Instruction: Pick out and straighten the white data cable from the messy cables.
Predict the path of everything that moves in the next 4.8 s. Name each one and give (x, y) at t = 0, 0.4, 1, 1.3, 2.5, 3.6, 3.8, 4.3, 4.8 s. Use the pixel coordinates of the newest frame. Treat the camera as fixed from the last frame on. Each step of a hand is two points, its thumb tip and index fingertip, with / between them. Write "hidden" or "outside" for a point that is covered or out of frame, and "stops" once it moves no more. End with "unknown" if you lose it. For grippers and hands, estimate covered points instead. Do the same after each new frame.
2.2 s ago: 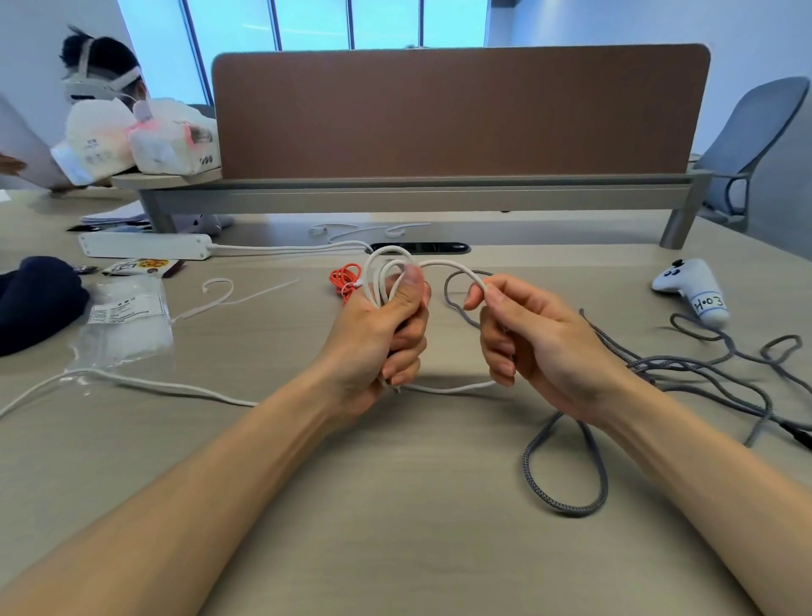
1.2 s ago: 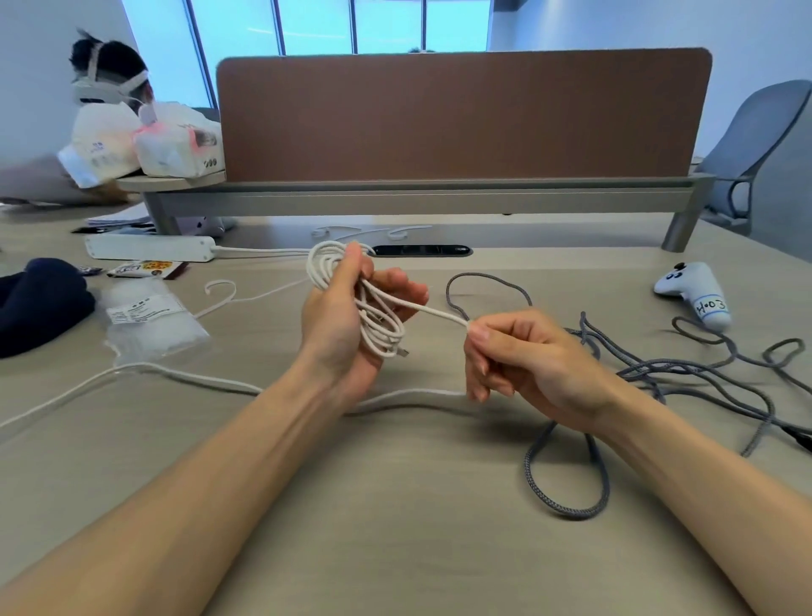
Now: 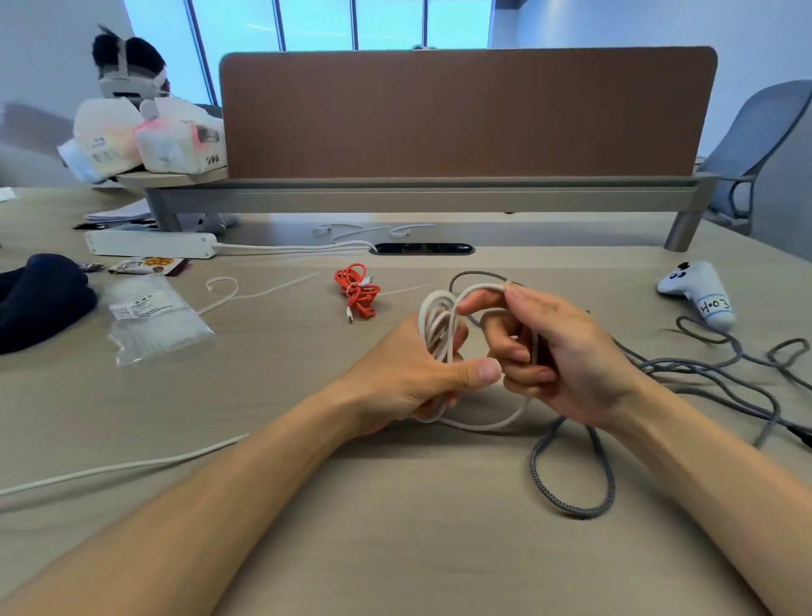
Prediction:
white data cable: (440, 330) (406, 313) (429, 323) (395, 318) (346, 298) (398, 310) (426, 330) (386, 301) (397, 319)
left hand: (501, 375)/(457, 348) (440, 301)/(436, 327) (479, 333)/(481, 314) (420, 272)/(426, 300) (337, 235)/(354, 268) (453, 312)/(427, 311) (480, 357)/(444, 347) (415, 270)/(430, 310) (427, 273)/(432, 304)
right hand: (505, 287)/(460, 312) (506, 286)/(502, 328) (468, 305)/(482, 357) (449, 332)/(461, 381) (475, 313)/(521, 364) (544, 255)/(502, 262) (528, 268)/(479, 270) (483, 305)/(485, 346) (453, 333)/(456, 373)

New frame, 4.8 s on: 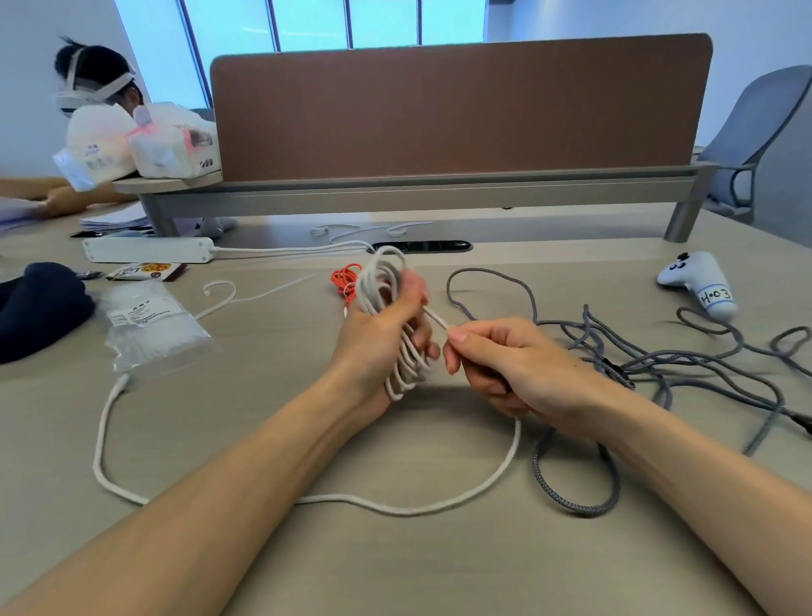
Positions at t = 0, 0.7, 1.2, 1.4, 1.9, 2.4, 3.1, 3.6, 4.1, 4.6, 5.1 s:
white data cable: (391, 318) (330, 281) (426, 332) (429, 332) (393, 312) (401, 316) (328, 282) (410, 324) (386, 313) (414, 326) (355, 306)
left hand: (420, 270)/(426, 302) (356, 238)/(359, 286) (472, 351)/(434, 356) (473, 334)/(436, 366) (431, 288)/(441, 312) (448, 286)/(450, 313) (362, 246)/(356, 290) (464, 351)/(432, 334) (425, 290)/(415, 324) (466, 312)/(477, 315) (367, 249)/(377, 290)
right hand: (448, 331)/(452, 371) (527, 258)/(511, 295) (496, 283)/(472, 321) (492, 284)/(482, 329) (476, 301)/(484, 343) (451, 324)/(454, 369) (496, 282)/(501, 328) (494, 286)/(459, 322) (491, 291)/(487, 326) (465, 314)/(470, 355) (449, 340)/(432, 359)

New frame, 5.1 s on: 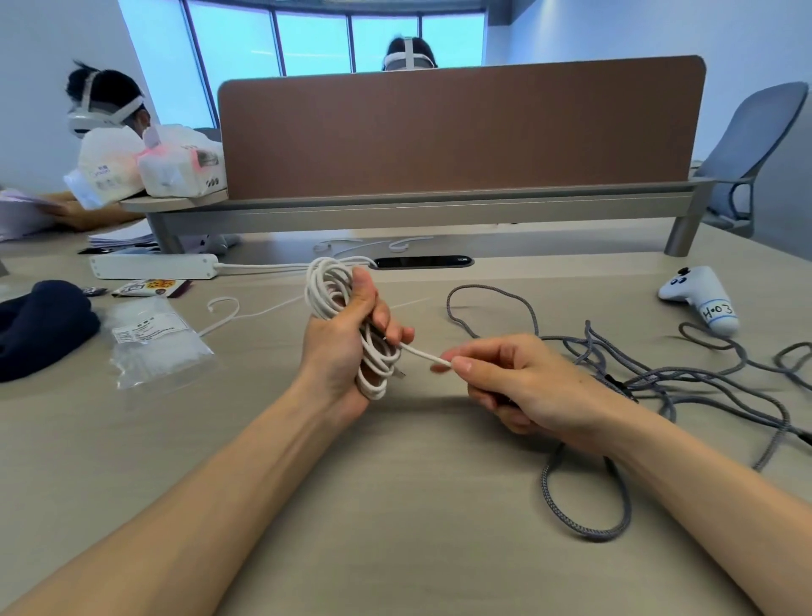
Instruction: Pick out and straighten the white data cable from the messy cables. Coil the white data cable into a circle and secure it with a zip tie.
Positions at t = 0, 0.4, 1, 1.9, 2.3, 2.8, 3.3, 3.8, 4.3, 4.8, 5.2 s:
white data cable: (358, 324) (393, 332) (440, 345) (475, 347) (314, 305) (166, 313) (173, 310) (184, 308) (395, 335) (402, 337) (362, 335)
white zip tie: (277, 307) (277, 307) (277, 307) (277, 307) (277, 307) (277, 307) (254, 314) (288, 309) (447, 314) (421, 303) (464, 313)
left hand: (369, 268)/(379, 309) (456, 335)/(430, 331) (484, 379)/(465, 340) (480, 379)/(476, 402) (344, 314)/(332, 335) (209, 309)/(196, 319) (214, 305)/(201, 315) (219, 294)/(218, 316) (425, 338)/(424, 357) (428, 350)/(427, 369) (400, 351)/(391, 355)
right hand: (451, 358)/(435, 376) (474, 340)/(453, 349) (445, 377)/(458, 330) (451, 336)/(457, 327) (425, 342)/(422, 349) (265, 332)/(265, 321) (249, 315)/(253, 312) (278, 304)/(280, 312) (441, 314)/(438, 320) (441, 302)/(421, 310) (426, 317)/(413, 330)

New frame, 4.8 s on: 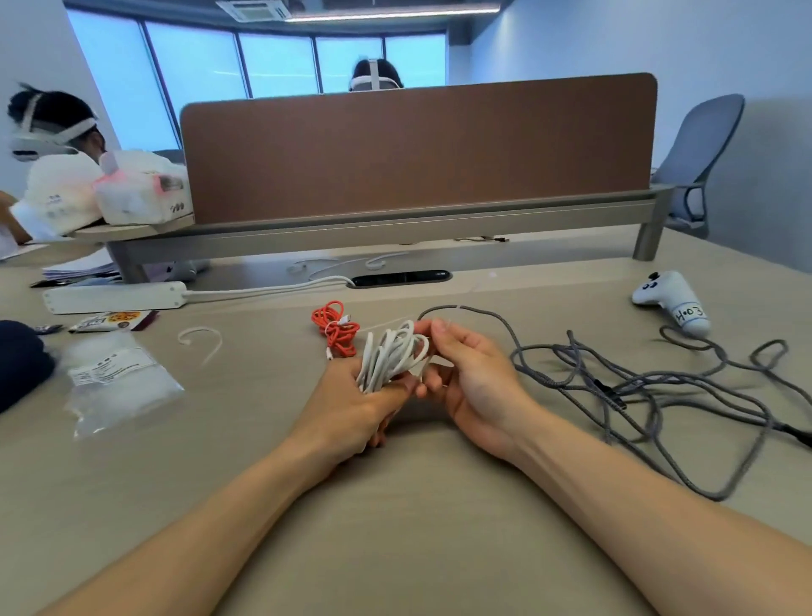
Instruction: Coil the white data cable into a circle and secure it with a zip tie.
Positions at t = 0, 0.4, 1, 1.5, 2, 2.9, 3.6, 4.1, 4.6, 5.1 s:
white data cable: (387, 362) (344, 363) (333, 360) (328, 356) (365, 377) (355, 370) (359, 382) (362, 418) (354, 396) (362, 395)
white zip tie: (403, 324) (447, 332) (444, 330) (451, 324) (437, 344) (388, 364) (379, 376) (380, 380) (407, 356) (415, 353)
left hand: (414, 373)/(415, 394) (385, 377)/(376, 382) (370, 379)/(366, 383) (369, 355)/(369, 361) (412, 381)/(404, 415) (383, 351)/(416, 356) (394, 381)/(398, 404) (403, 414)/(399, 443) (404, 427)/(391, 428) (382, 346)/(411, 399)
right hand: (424, 323)/(404, 333) (410, 340)/(397, 354) (424, 331)/(407, 346) (439, 322)/(430, 336) (395, 357)/(384, 372) (382, 365)/(374, 398) (371, 395)/(364, 393) (368, 399)/(357, 408) (393, 378)/(387, 388) (396, 376)/(383, 386)

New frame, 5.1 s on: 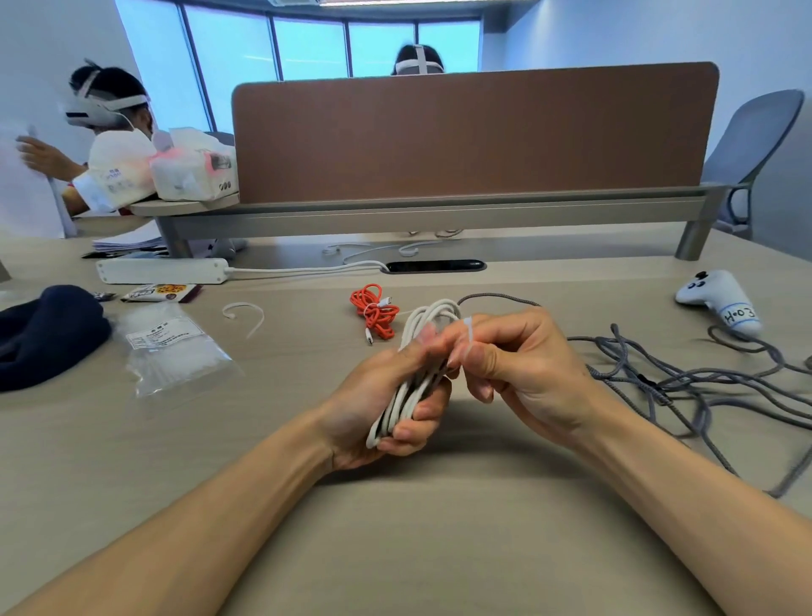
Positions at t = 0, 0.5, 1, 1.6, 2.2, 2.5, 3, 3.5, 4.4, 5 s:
white data cable: (414, 371) (399, 351) (391, 345) (398, 350) (399, 352) (398, 354) (406, 360) (400, 353) (388, 332) (375, 324)
white zip tie: (466, 334) (444, 332) (425, 328) (430, 340) (429, 344) (428, 344) (430, 349) (429, 349) (402, 356) (386, 376)
left hand: (436, 325)/(460, 378) (417, 316)/(438, 361) (411, 312)/(435, 350) (417, 320)/(436, 363) (420, 322)/(438, 364) (422, 323)/(438, 366) (423, 329)/(435, 383) (421, 319)/(426, 378) (402, 369)/(409, 322) (373, 342)/(374, 310)
right hand: (462, 349)/(443, 361) (473, 331)/(460, 345) (468, 340)/(458, 348) (459, 349)/(450, 361) (456, 351)/(446, 361) (459, 353)/(445, 363) (444, 360)/(437, 364) (439, 361)/(444, 372) (429, 361)/(446, 401) (404, 409)/(417, 440)

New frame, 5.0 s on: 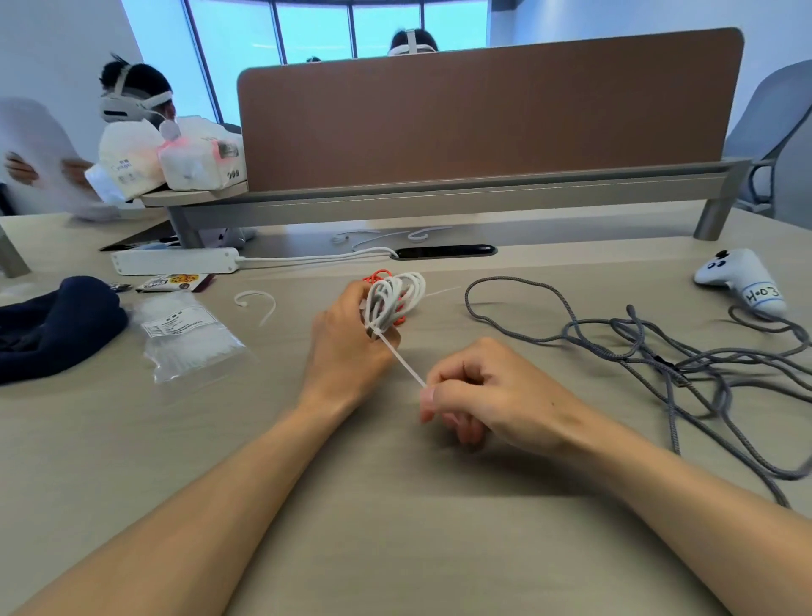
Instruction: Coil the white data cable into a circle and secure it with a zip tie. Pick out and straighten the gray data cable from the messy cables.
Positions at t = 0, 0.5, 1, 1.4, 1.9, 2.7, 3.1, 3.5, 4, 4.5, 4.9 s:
white data cable: (387, 309) (428, 326) (425, 327) (432, 319) (434, 319) (342, 293) (366, 292) (384, 296) (373, 303) stops
white zip tie: (400, 358) (406, 354) (436, 341) (425, 345) (425, 343) (347, 283) (373, 286) (388, 275) (385, 262) stops
gray braided data cable: (685, 367) (685, 367) (685, 367) (685, 367) (685, 367) (685, 367) (685, 367) (685, 367) (664, 379) (636, 388) (628, 386)
left hand: (385, 326)/(385, 294) (417, 335)/(413, 306) (436, 351)/(413, 323) (426, 341)/(406, 307) (445, 349)/(420, 321) (349, 292)/(335, 295) (379, 285)/(354, 294) (396, 293)/(384, 278) (593, 379)/(597, 326) (506, 349)/(531, 323) (600, 371)/(588, 376)
right hand: (418, 391)/(431, 422) (409, 360)/(427, 403) (451, 347)/(473, 376) (428, 353)/(469, 380) (438, 339)/(466, 376) (464, 326)/(460, 344) (459, 339)/(457, 354) (486, 330)/(481, 337) (692, 344)/(674, 321) (796, 424)/(758, 398) (725, 363)/(705, 351)

